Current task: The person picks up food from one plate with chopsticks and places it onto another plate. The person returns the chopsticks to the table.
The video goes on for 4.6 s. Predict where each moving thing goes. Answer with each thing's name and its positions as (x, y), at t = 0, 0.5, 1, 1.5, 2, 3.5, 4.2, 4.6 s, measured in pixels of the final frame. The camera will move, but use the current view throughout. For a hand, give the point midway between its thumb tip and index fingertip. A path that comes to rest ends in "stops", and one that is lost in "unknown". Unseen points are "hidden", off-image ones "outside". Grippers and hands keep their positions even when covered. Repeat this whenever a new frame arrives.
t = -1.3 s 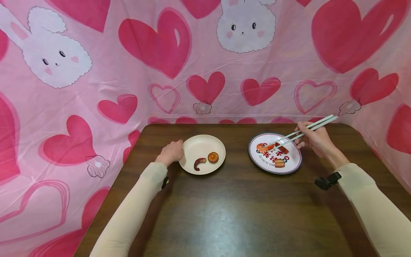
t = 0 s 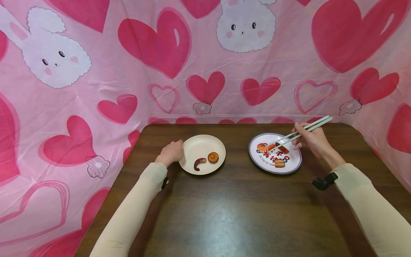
pale green chopsticks: (299, 132) (296, 133) (295, 132) (294, 132) (294, 132) (291, 132) (284, 130) (279, 131)
orange shrimp: (265, 148) (265, 148) (263, 148) (263, 149) (263, 149) (260, 152) (253, 153) (248, 154)
right hand: (296, 128) (293, 128) (291, 127) (292, 126) (292, 127) (290, 126) (282, 124) (277, 125)

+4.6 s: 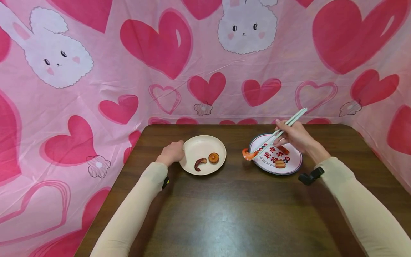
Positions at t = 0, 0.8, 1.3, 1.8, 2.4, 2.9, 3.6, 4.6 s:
pale green chopsticks: (279, 131) (268, 132) (261, 133) (254, 133) (245, 134) (239, 134) (230, 133) (218, 137)
orange shrimp: (249, 155) (241, 156) (234, 156) (227, 155) (218, 156) (213, 155) (203, 154) (194, 155)
right hand: (277, 126) (267, 126) (260, 126) (253, 125) (243, 127) (237, 127) (228, 127) (217, 130)

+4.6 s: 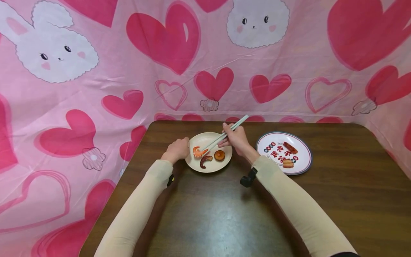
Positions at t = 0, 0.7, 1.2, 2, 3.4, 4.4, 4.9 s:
pale green chopsticks: (224, 135) (222, 135) (222, 135) (222, 135) (224, 134) (233, 133) (237, 134)
right hand: (223, 128) (221, 129) (220, 129) (221, 130) (222, 127) (231, 127) (233, 128)

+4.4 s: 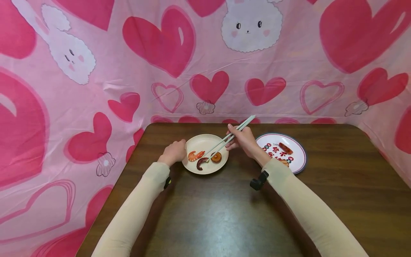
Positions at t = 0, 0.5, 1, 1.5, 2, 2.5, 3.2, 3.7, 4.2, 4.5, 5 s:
pale green chopsticks: (230, 136) (234, 138) (237, 139) (243, 139) (252, 140) (264, 140) (283, 141) (301, 141) (320, 144) (323, 145) (327, 147)
right hand: (228, 130) (230, 131) (234, 132) (241, 132) (250, 132) (262, 133) (283, 133) (299, 135) (319, 138) (321, 140) (324, 141)

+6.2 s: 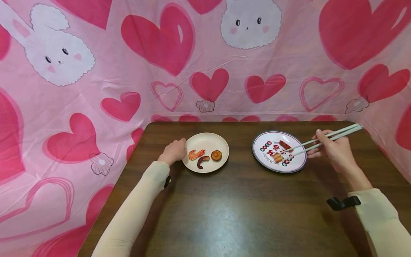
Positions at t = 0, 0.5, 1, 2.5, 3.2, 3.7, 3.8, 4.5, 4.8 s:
pale green chopsticks: (320, 141) (322, 145) (319, 149) (314, 142) (313, 141) (313, 136) (313, 135) (308, 134) (308, 134)
right hand: (318, 134) (321, 137) (318, 141) (310, 136) (311, 135) (311, 131) (309, 131) (303, 131) (303, 130)

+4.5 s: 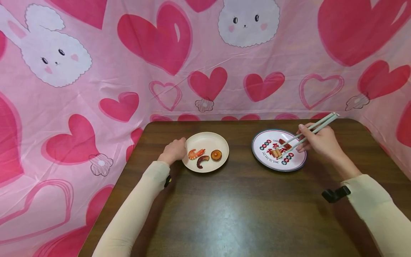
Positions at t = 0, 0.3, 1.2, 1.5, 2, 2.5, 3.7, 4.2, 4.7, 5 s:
pale green chopsticks: (308, 133) (307, 133) (306, 132) (304, 131) (300, 129) (294, 128) (270, 126) (262, 126) (255, 127) (252, 128)
striped pork belly piece: (276, 153) (276, 154) (270, 152) (268, 151) (265, 150) (261, 150) (243, 148) (237, 149) (231, 150) (228, 151)
right hand: (302, 130) (303, 129) (303, 126) (300, 125) (297, 124) (291, 122) (269, 119) (260, 119) (254, 120) (250, 120)

